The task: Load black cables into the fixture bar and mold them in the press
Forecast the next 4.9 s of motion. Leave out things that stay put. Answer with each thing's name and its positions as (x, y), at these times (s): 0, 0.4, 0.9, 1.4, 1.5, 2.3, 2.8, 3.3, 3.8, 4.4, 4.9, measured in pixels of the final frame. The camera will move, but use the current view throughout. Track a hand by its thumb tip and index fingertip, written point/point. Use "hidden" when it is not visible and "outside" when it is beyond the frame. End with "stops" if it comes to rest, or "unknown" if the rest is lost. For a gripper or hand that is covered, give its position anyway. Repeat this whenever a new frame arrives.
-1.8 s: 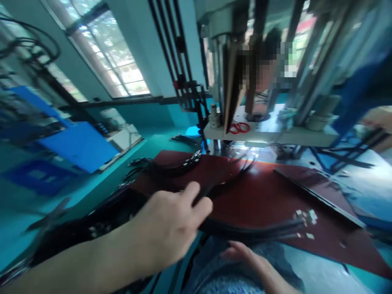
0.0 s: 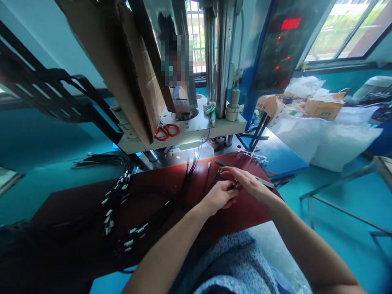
dark metal fixture bar: (248, 174) (243, 175) (241, 176) (235, 175) (237, 174) (232, 176) (237, 176) stops
bundle of black cables with metal plugs: (219, 196) (212, 200) (213, 204) (211, 204) (210, 202) (211, 201) (213, 197) (211, 197) (212, 194) (211, 196) (209, 194)
left hand: (241, 190)/(239, 193) (239, 193)/(232, 191) (240, 200)/(239, 198) (239, 198)/(237, 199) (239, 193)/(237, 196) (237, 192)/(235, 196) (237, 188)/(235, 189) (238, 186)/(235, 186) (235, 180)/(233, 185) (233, 179)/(230, 184) (229, 177)/(227, 176)
right hand: (234, 168)/(224, 167) (259, 190)/(259, 190) (247, 184)/(241, 194) (241, 185)/(238, 195) (243, 184)/(240, 194) (239, 186)/(234, 177) (244, 186)/(238, 177) stops

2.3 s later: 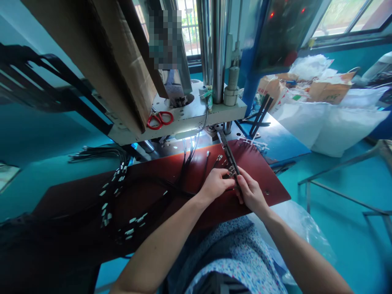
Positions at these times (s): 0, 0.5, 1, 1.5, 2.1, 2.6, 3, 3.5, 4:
left hand: (235, 181)/(233, 185) (236, 176)/(234, 178) (236, 174)/(233, 174) (233, 169)/(232, 173) (232, 168)/(229, 173) (228, 166)/(226, 165) (225, 163)/(226, 166) (224, 160)/(223, 164) (222, 158)/(220, 164)

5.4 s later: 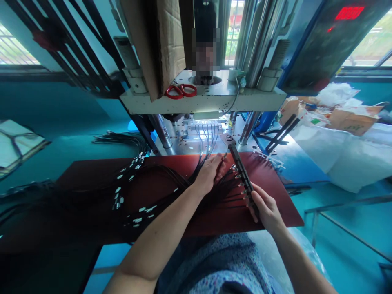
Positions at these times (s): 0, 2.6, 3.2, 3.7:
dark metal fixture bar: (243, 177) (236, 192) stops
dark metal fixture bar: (206, 123) (211, 124) (254, 138) (278, 178)
bundle of black cables with metal plugs: (217, 191) (206, 196) stops
bundle of black cables with molded plugs: (198, 168) (220, 163) (247, 192) (254, 196)
left hand: (225, 155)/(228, 163) (220, 150)/(228, 153) (268, 184)/(267, 193) (274, 192)/(272, 197)
right hand: (252, 191)/(245, 181) (226, 108)/(223, 112) (276, 136)/(275, 140) (289, 188)/(289, 183)

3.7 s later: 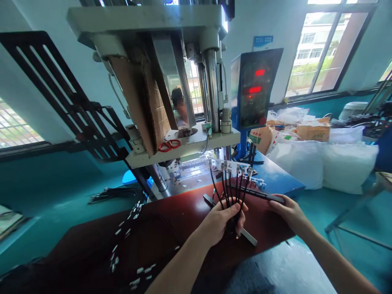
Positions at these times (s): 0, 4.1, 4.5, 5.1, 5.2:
dark metal fixture bar: (256, 194) (230, 186) (230, 186) (230, 186) hidden
bundle of black cables with metal plugs: (202, 230) (183, 180) (189, 178) (190, 181) (192, 182)
left hand: (241, 203)/(245, 209) (177, 182)/(175, 184) (186, 180)/(184, 182) (189, 185)/(185, 180) (194, 178)/(191, 170)

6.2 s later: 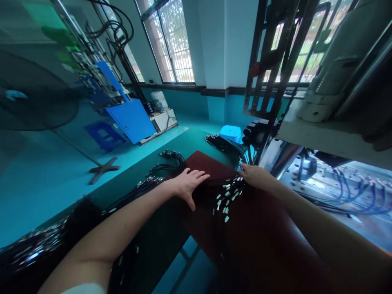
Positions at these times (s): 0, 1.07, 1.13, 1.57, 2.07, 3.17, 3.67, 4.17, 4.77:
bundle of black cables with metal plugs: (328, 202) (324, 205) (328, 205) (341, 211) (336, 207) (325, 207) (324, 207) (333, 209) (339, 216)
left hand: (196, 208)/(210, 175) (305, 210)/(306, 207) (312, 203)/(311, 200) (341, 209)/(335, 213) (356, 207)/(348, 191) (344, 198)/(348, 187) (341, 198)/(345, 186) (354, 197)/(361, 186) outside
right hand: (240, 170)/(241, 168) (372, 205)/(354, 204) (380, 202)/(361, 202) (371, 193)/(361, 197) (367, 190)/(358, 188) unknown

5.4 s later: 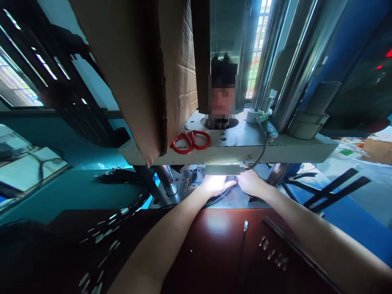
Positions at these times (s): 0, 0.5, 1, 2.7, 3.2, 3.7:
bundle of black cables with metal plugs: (217, 196) (216, 196) (214, 196) (205, 197) stops
left hand: (236, 181)/(232, 175) (227, 181)/(224, 176) (226, 174)/(223, 170) (211, 173)/(211, 165) (194, 171)/(199, 163) (193, 172)/(203, 163)
right hand: (237, 176)/(227, 166) (235, 172)/(224, 167) (235, 170)/(227, 167) (224, 165)/(218, 165) (242, 168)/(236, 168) (243, 170)/(236, 168)

